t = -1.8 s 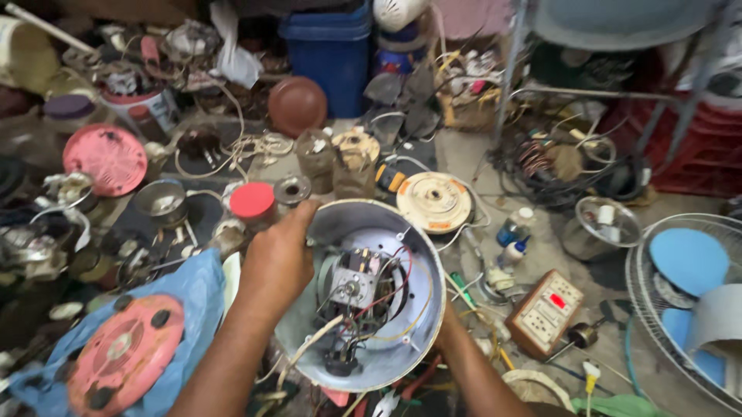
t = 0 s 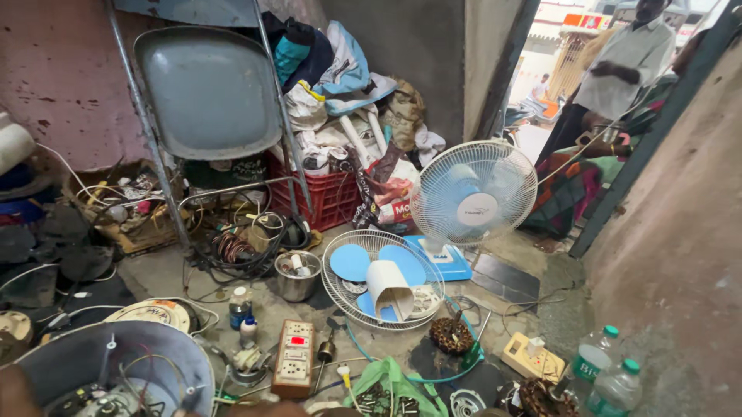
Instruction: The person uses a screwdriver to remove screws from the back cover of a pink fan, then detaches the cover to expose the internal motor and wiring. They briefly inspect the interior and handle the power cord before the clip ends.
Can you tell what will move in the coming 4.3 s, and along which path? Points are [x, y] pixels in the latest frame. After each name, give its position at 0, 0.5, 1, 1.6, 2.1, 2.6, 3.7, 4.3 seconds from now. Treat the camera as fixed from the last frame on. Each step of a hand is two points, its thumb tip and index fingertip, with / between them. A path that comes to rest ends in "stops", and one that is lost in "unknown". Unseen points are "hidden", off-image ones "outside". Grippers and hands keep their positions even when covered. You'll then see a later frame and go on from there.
pink appliance housing with motor: [114, 380] [97, 394] [83, 415] outside outside outside outside outside
right hand: outside/[264, 401] outside outside/[160, 411] outside/[153, 399] outside/[147, 396] outside/[151, 392] [257, 395]/[235, 403] [225, 408]/[209, 416]

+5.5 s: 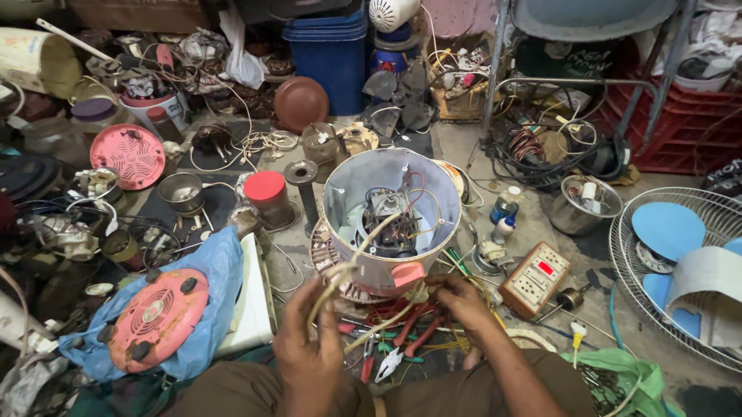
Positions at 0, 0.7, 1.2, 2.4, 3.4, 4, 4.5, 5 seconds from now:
pink appliance housing with motor: [391, 222] [391, 222] [390, 216] [377, 217] stops
knotted cream power cord: [334, 281] [362, 236] [463, 137] [456, 170] [459, 173] [478, 191] [468, 186] [469, 190]
left hand: [330, 304]/[317, 279] [339, 225]/[332, 172] [340, 221]/[316, 186] [359, 183]/[357, 183] [358, 197]/[365, 194] [370, 207]/[374, 194] [365, 203]/[371, 197] [365, 204]/[376, 191]
right hand: [436, 292]/[427, 283] [404, 329]/[397, 320] [476, 216]/[467, 210] [466, 268]/[480, 246] [413, 210]/[408, 185] [394, 193]/[395, 181] [398, 202]/[382, 191] [388, 217]/[395, 193]

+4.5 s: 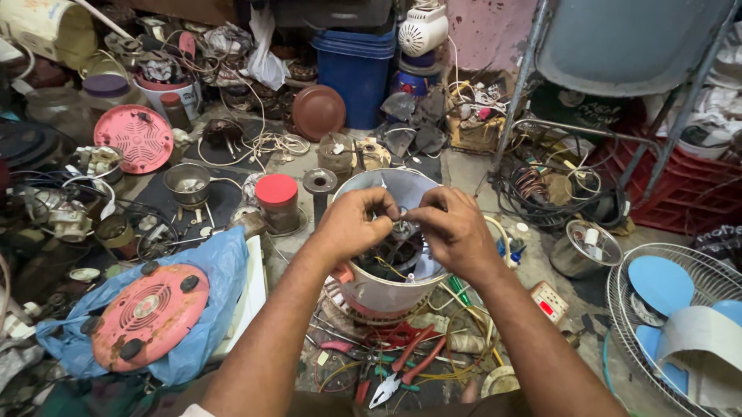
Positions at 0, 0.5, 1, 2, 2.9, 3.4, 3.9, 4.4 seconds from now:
knotted cream power cord: [492, 222] [492, 226] [458, 196] [490, 226] [451, 190] [447, 181] stops
left hand: [386, 225]/[392, 219] [386, 226]/[399, 215] [381, 216]/[382, 217] [392, 233]/[395, 209] [382, 209]/[381, 187] [376, 214]/[376, 191] [375, 210]/[379, 189] [378, 202]/[380, 188]
right hand: [421, 229]/[408, 216] [409, 243]/[418, 219] [423, 222]/[422, 213] [408, 231]/[407, 216] [401, 257]/[403, 246] [449, 292]/[476, 252] [409, 315]/[441, 261] [412, 314]/[444, 261]

